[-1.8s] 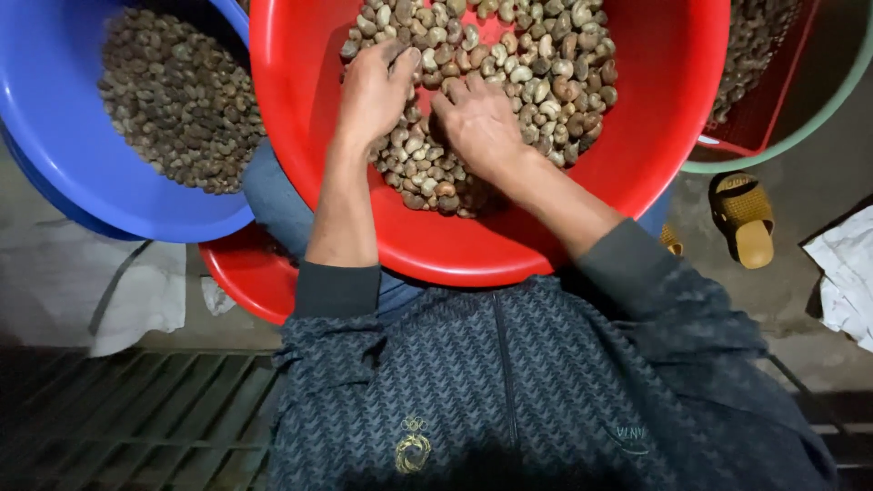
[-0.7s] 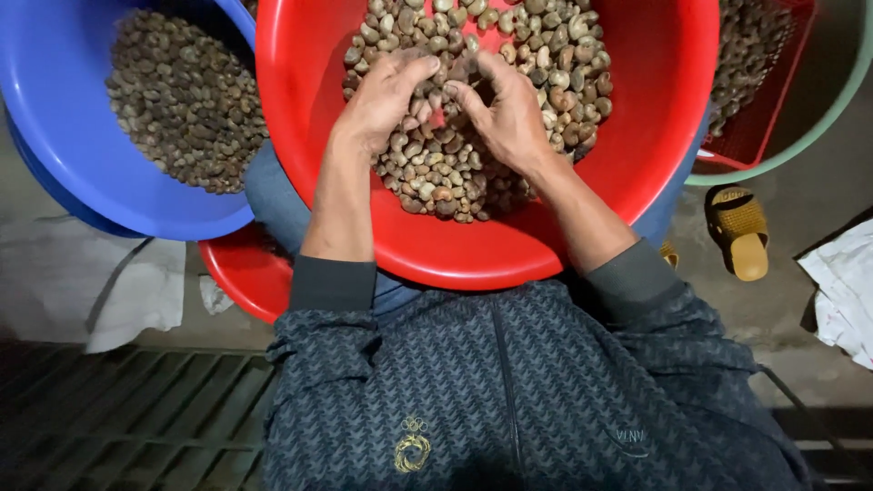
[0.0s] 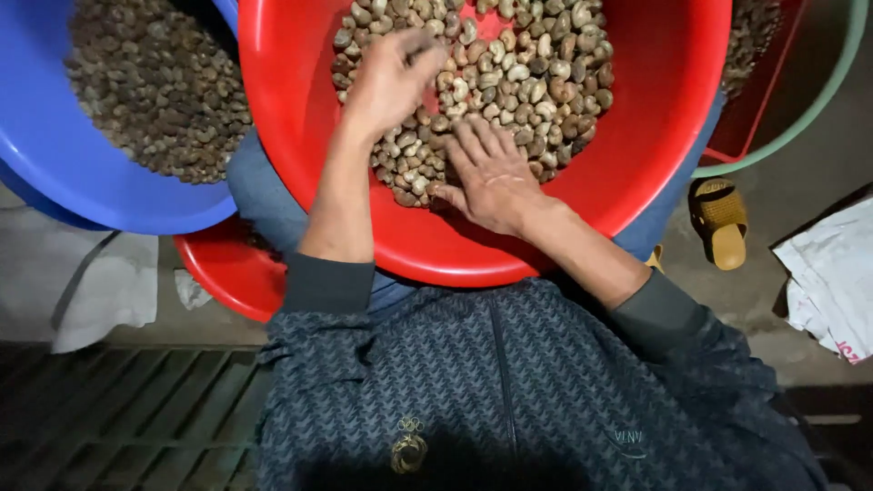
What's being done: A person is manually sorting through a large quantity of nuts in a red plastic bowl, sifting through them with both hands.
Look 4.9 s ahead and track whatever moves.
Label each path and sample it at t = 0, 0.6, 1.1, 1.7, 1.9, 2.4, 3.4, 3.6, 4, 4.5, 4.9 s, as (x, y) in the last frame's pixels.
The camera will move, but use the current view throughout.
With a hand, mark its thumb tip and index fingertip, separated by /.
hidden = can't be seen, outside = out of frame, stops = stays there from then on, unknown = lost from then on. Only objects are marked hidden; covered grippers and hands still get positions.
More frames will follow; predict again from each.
handful of cashew nuts: (412, 60) (406, 59) (411, 52) hidden hidden hidden (443, 56) (424, 50) (405, 48) (403, 41) (412, 41)
left hand: (442, 57)/(441, 46) (418, 59)/(428, 43) (429, 37)/(438, 25) (427, 64)/(437, 45) (426, 64)/(436, 52) (428, 62)/(428, 41) (461, 49)/(458, 22) (435, 25)/(441, 21) (397, 12)/(412, 8) outside (439, 15)/(435, 16)
right hand: (437, 191)/(442, 132) (440, 148)/(458, 90) (436, 140)/(457, 78) (447, 125)/(454, 72) (454, 124)/(456, 81) (477, 35)/(478, 13) (474, 53)/(465, 51) (465, 79)/(473, 58) (425, 118)/(438, 57) (453, 136)/(471, 80) (508, 99)/(530, 50)

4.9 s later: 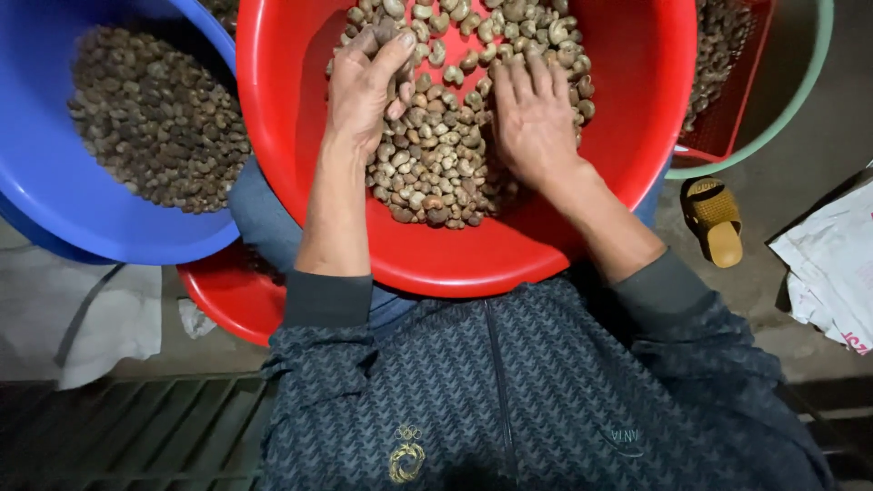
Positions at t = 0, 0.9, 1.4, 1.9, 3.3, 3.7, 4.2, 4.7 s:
handful of cashew nuts: (389, 68) (405, 76) (404, 106) hidden (423, 92) (421, 94) hidden hidden
left hand: (412, 43)/(408, 43) (425, 83)/(426, 79) (403, 125)/(408, 98) (427, 126)/(441, 98) (421, 107)/(426, 68) (422, 107)/(425, 72) (424, 105)/(420, 88) (421, 108)/(419, 76)
right hand: (487, 114)/(504, 67) (438, 224)/(432, 174) (466, 165)/(473, 123) (478, 169)/(468, 122) (455, 104)/(465, 49) (466, 77)/(481, 18) (433, 71)/(454, 14) (472, 58)/outside

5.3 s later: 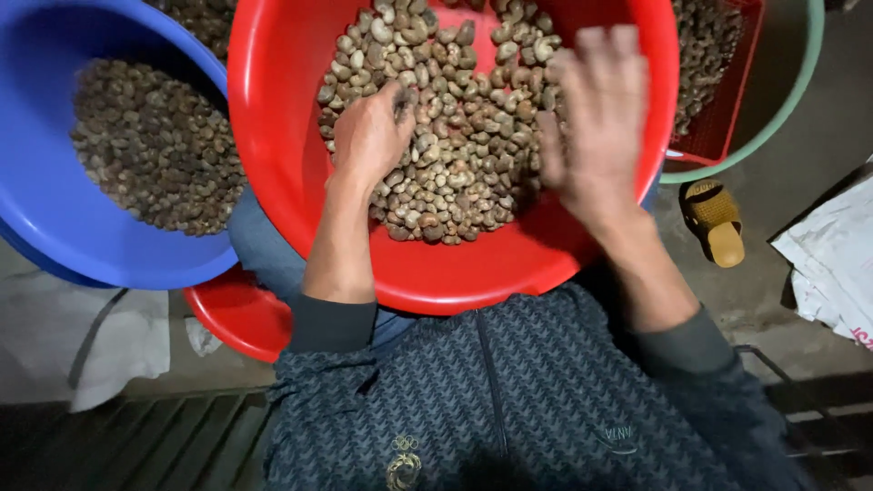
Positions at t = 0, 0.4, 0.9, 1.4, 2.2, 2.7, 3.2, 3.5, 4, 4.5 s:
large red plastic bowl: (454, 121) (455, 106) (467, 107) (481, 108) stops
handful of cashew nuts: (401, 104) (389, 101) (375, 116) (364, 110) (346, 105) (343, 110) (347, 106) (347, 103) (350, 100) (367, 106)
left hand: (408, 113)/(403, 92) (410, 102)/(406, 85) (398, 120)/(399, 111) (386, 104)/(385, 93) (357, 94)/(354, 86) (356, 93)/(351, 83) (361, 90)/(353, 80) (360, 93)/(355, 82) (362, 88)/(357, 78) (382, 106)/(374, 88)
right hand: (548, 107)/(559, 54) (631, 93)/(689, 34) unknown

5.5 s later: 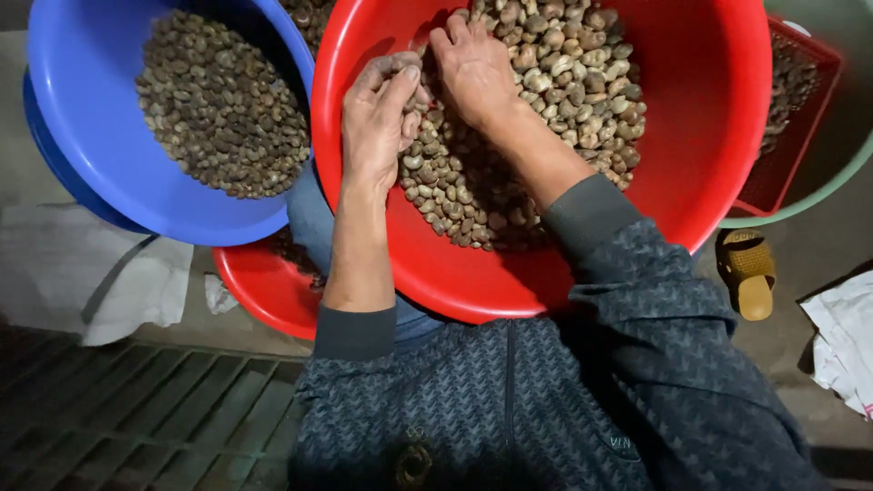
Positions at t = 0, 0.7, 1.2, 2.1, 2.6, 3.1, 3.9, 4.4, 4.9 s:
handful of cashew nuts: (402, 98) (403, 102) (400, 104) (421, 118) (414, 110) (396, 100) stops
left hand: (415, 74)/(414, 59) (416, 76)/(414, 68) (407, 74)/(405, 64) (448, 108)/(449, 89) (444, 100)/(440, 90) (417, 80)/(416, 73) (421, 82)/(420, 73) (422, 82)/(421, 74) (428, 90)/(427, 84)
right hand: (445, 56)/(442, 37) (442, 86)/(435, 68) (452, 99)/(439, 79) (462, 114)/(470, 90) (455, 123)/(465, 97) (420, 140)/(448, 81) (430, 166)/(451, 109) (413, 218)/(426, 162) (498, 102)/(478, 86)

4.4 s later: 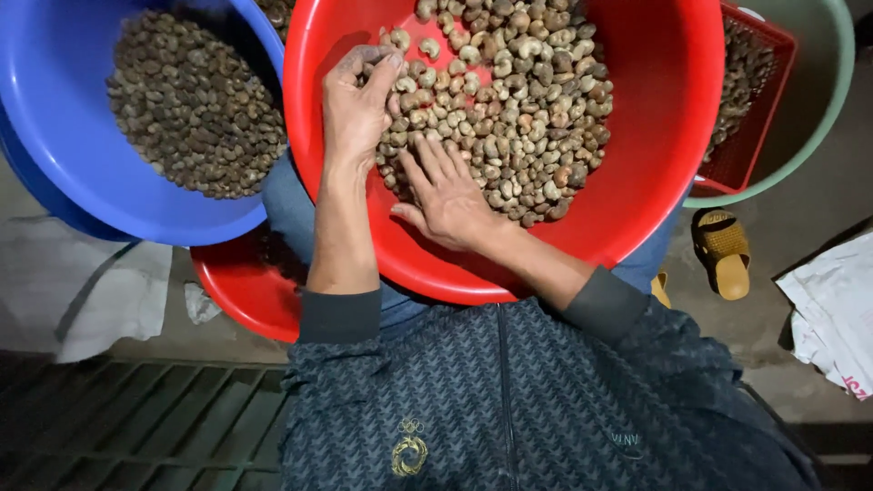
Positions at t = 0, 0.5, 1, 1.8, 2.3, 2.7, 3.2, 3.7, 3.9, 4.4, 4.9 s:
handful of cashew nuts: (375, 79) (379, 85) (381, 83) (439, 121) (734, 79) (775, 142) hidden hidden hidden hidden hidden
left hand: (398, 62)/(397, 55) (404, 70)/(402, 65) (412, 71)/(412, 65) (446, 108)/(453, 95) (463, 113)/(462, 101) (470, 122)/(466, 102) (466, 100)/(476, 79) (526, 166)/(538, 140) (477, 135)/(482, 111) (426, 135)/(449, 111) (454, 106)/(473, 89)
right hand: (397, 204)/(407, 148) (475, 84)/(455, 70) (460, 79)/(466, 73) (459, 73)/(421, 92) (778, 40)/(737, 48) (834, 115)/(807, 115) (831, 111)/(811, 110) (548, 160)/(530, 139) (638, 130)/(633, 114) (764, 126)/(766, 122) (693, 84)/(699, 57)

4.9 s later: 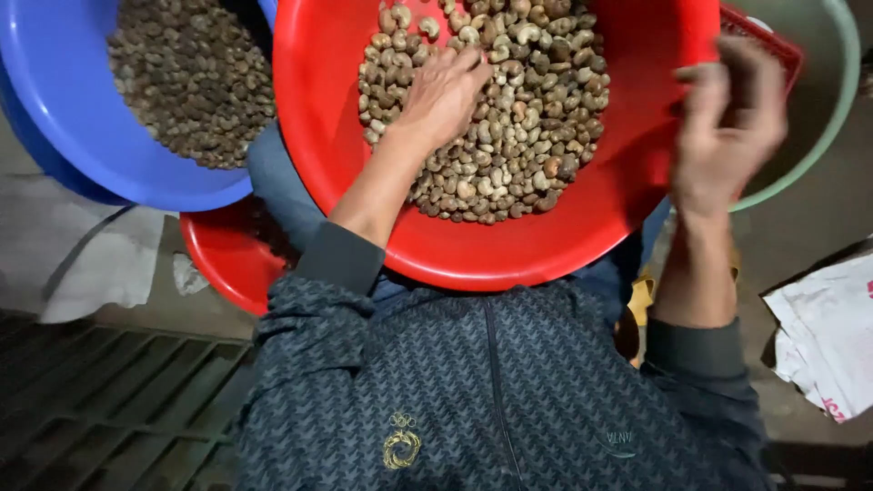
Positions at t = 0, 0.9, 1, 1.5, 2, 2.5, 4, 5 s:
brown cashew nut: hidden hidden hidden hidden hidden hidden (489, 62) (527, 80)
left hand: (460, 89)/(481, 75) (403, 41)/(410, 12) (400, 42)/(405, 12) (398, 41)/(403, 19) (397, 40)/(400, 13) (397, 40)/(400, 12) (400, 48)/(413, 27) (410, 39)/(409, 24)
right hand: (706, 72)/(714, 43) (435, 78)/(452, 28) (420, 78)/(446, 21) (428, 53)/outside (416, 42)/outside (409, 134)/(409, 80) (476, 67)/(478, 52) (551, 44)/(517, 48)

